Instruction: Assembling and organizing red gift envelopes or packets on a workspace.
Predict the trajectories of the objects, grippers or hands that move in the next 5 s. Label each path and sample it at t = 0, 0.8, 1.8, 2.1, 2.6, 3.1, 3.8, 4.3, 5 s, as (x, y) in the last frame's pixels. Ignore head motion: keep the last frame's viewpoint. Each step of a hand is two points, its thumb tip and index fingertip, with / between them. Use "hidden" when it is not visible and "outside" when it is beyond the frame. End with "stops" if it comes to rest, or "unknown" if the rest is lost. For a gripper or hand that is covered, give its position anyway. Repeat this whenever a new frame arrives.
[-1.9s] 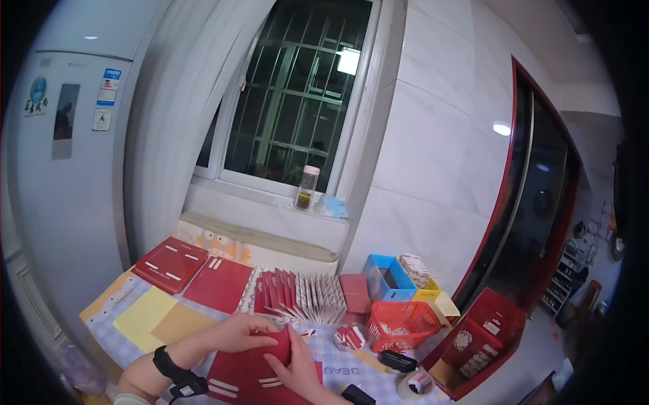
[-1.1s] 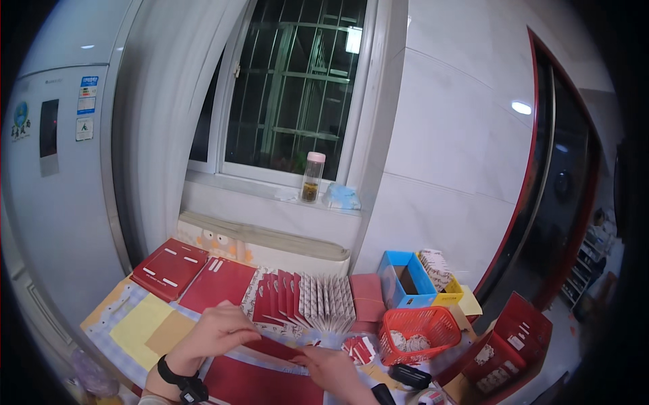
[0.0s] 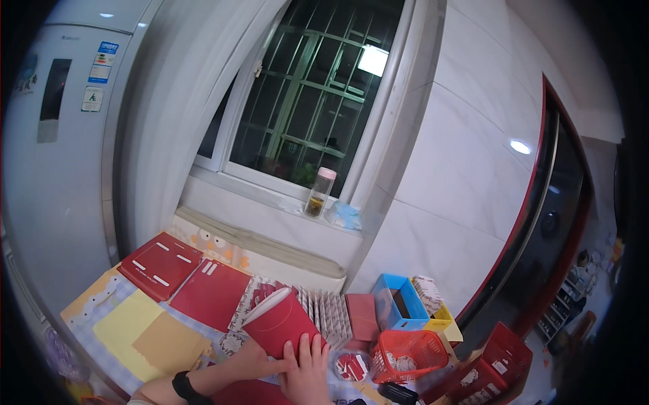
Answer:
folded red envelope with floral label: (283, 325) (285, 342) (282, 353) (275, 354) (292, 345) (297, 343) (264, 318) (238, 312) (238, 311)
left hand: (293, 361)/(295, 329) (276, 350)/(275, 313) (245, 345)/(255, 343) (245, 342)/(247, 336) (257, 332)/(262, 323) (265, 340)/(271, 335) (253, 322)/(251, 307) (228, 308)/(226, 305) (230, 310)/(229, 305)
right hand: (287, 365)/(292, 342) (310, 357)/(309, 350) (307, 369)/(310, 361) (306, 364)/(305, 354) (334, 345)/(338, 348) (325, 350)/(334, 344) (276, 362)/(275, 349) (301, 353)/(303, 341) (269, 351)/(264, 342)

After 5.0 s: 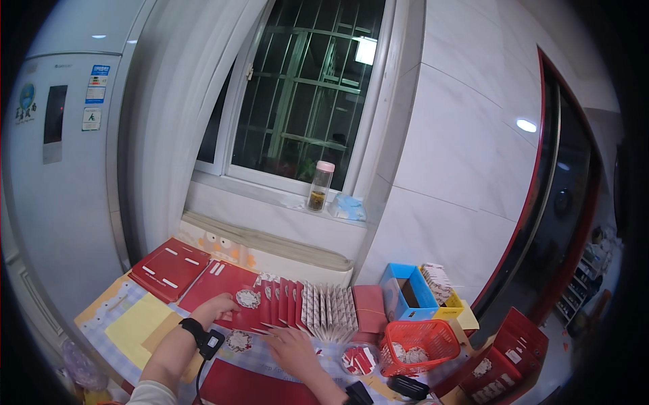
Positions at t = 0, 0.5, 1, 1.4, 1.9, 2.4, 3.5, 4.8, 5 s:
round floral label: (239, 341) (239, 341) (239, 341) (239, 341) (239, 341) (239, 341) (243, 343) (270, 374) (267, 390)
left hand: (238, 308)/(237, 304) (235, 308)/(233, 301) (257, 306)/(252, 301) (213, 321)/(211, 317) (193, 365)/(193, 355) (197, 366)/(193, 352) (244, 350)/(234, 327) (257, 374)/(264, 370) (255, 388)/(263, 386)
right hand: (272, 346)/(267, 336) (259, 328)/(258, 323) (264, 330)/(261, 325) (229, 357)/(226, 352) (202, 370)/(203, 367) (202, 369)/(208, 372) (286, 377)/(286, 374) (287, 390)/(285, 377) (287, 398)/(282, 387)

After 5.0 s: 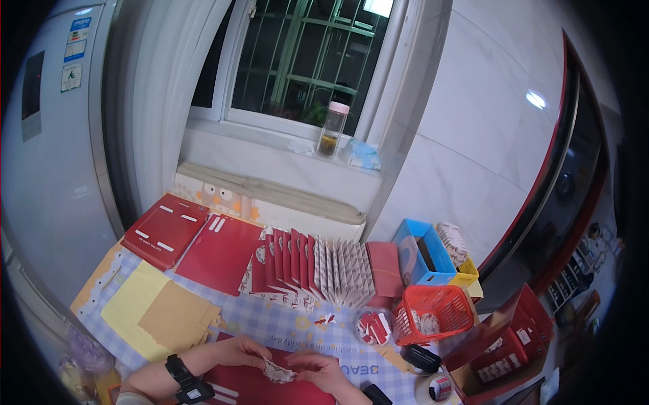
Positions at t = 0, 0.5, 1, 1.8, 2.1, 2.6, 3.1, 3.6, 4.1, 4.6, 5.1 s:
round floral label: (278, 372) (281, 347) (281, 350) (273, 338) (274, 337) (275, 338) (275, 338) (282, 347) (284, 350) stops
left hand: (263, 364)/(271, 362) (281, 362)/(284, 331) (278, 368)/(287, 333) (273, 349)/(278, 324) (273, 348)/(277, 323) unknown
right hand: (296, 373)/(291, 362) (284, 368)/(287, 357) (280, 370)/(284, 356) (308, 345)/(311, 343) (312, 340)/(324, 330) (323, 337)/(329, 326) (309, 343)/(315, 334) (282, 365)/(289, 346) (288, 364)/(291, 346) (288, 364)/(291, 346) (289, 361)/(294, 356)

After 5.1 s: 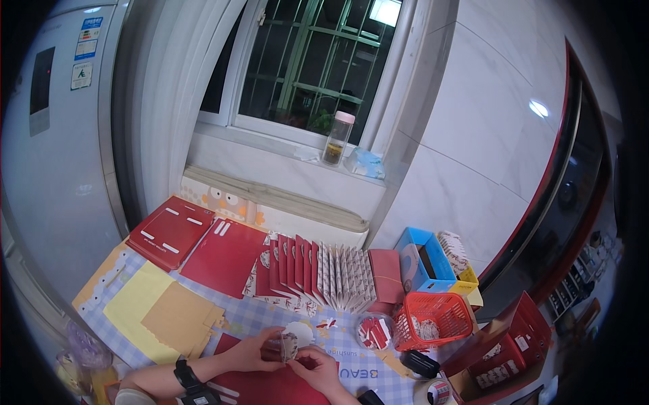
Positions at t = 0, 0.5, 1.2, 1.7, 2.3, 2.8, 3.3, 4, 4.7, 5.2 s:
round floral label: (289, 348) (299, 360) (295, 354) (295, 360) (284, 349) (284, 355) (285, 359) (286, 354) stops
left hand: (281, 367)/(283, 331) (278, 351)/(276, 340) (282, 360)/(276, 340) (282, 369)/(286, 356) (280, 359)/(279, 347) (279, 360)/(286, 356) (281, 363)/(285, 361) stops
right hand: (289, 363)/(295, 358) (304, 351)/(307, 348) (309, 344)/(322, 331) (310, 347)/(319, 331) (314, 348)/(314, 337) (295, 365)/(294, 357) (294, 361)/(294, 356) (297, 368)/(289, 359) (293, 360)/(294, 357) (295, 359)/(297, 355)

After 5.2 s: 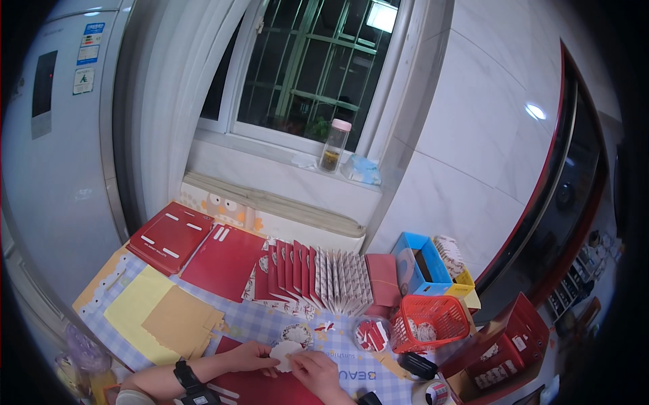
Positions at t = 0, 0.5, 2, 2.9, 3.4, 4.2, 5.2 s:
round floral label: (286, 355) (289, 354) (317, 379) stops
left hand: (278, 363)/(282, 365) (278, 362)/(281, 364) (286, 383)/(301, 368) (282, 394)/(300, 380) (283, 395)/(300, 380) (285, 395)/(301, 381) (297, 404)/(313, 386)
right hand: (294, 361)/(296, 357) (310, 354)/(314, 351) (329, 379)/(327, 381) (323, 384)/(326, 381) (323, 384)/(326, 381) (323, 384)/(325, 380) (334, 378)/(336, 373)

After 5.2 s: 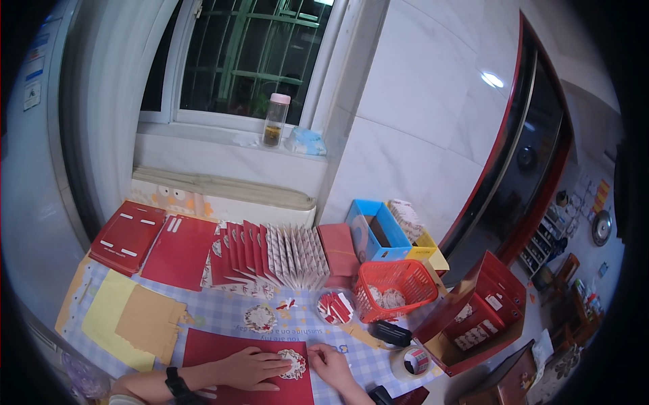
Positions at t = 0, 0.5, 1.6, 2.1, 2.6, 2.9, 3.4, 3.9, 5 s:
red envelope card with adhesive strips: (246, 380) (246, 380) (234, 300) (227, 302) (224, 302) (216, 317) (219, 319) (245, 316) (218, 317)
round floral label: (291, 364) (292, 363) (266, 278) (255, 282) (251, 284) hidden hidden hidden hidden
left hand: (277, 388)/(289, 368) (278, 388)/(289, 359) (205, 309)/(178, 264) (210, 314)/(199, 281) (204, 305)/(209, 297) (213, 319)/(216, 307) (225, 330)/(221, 308) (219, 324)/(215, 318) (190, 297)/(186, 291)
right hand: (309, 357)/(310, 351) (313, 355)/(314, 344) (276, 283)/(272, 272) (263, 287)/(261, 277) (253, 295)/(270, 268) (226, 310)/(236, 285) (230, 322)/(227, 309) (233, 322)/(224, 314) (242, 315)/(244, 308)

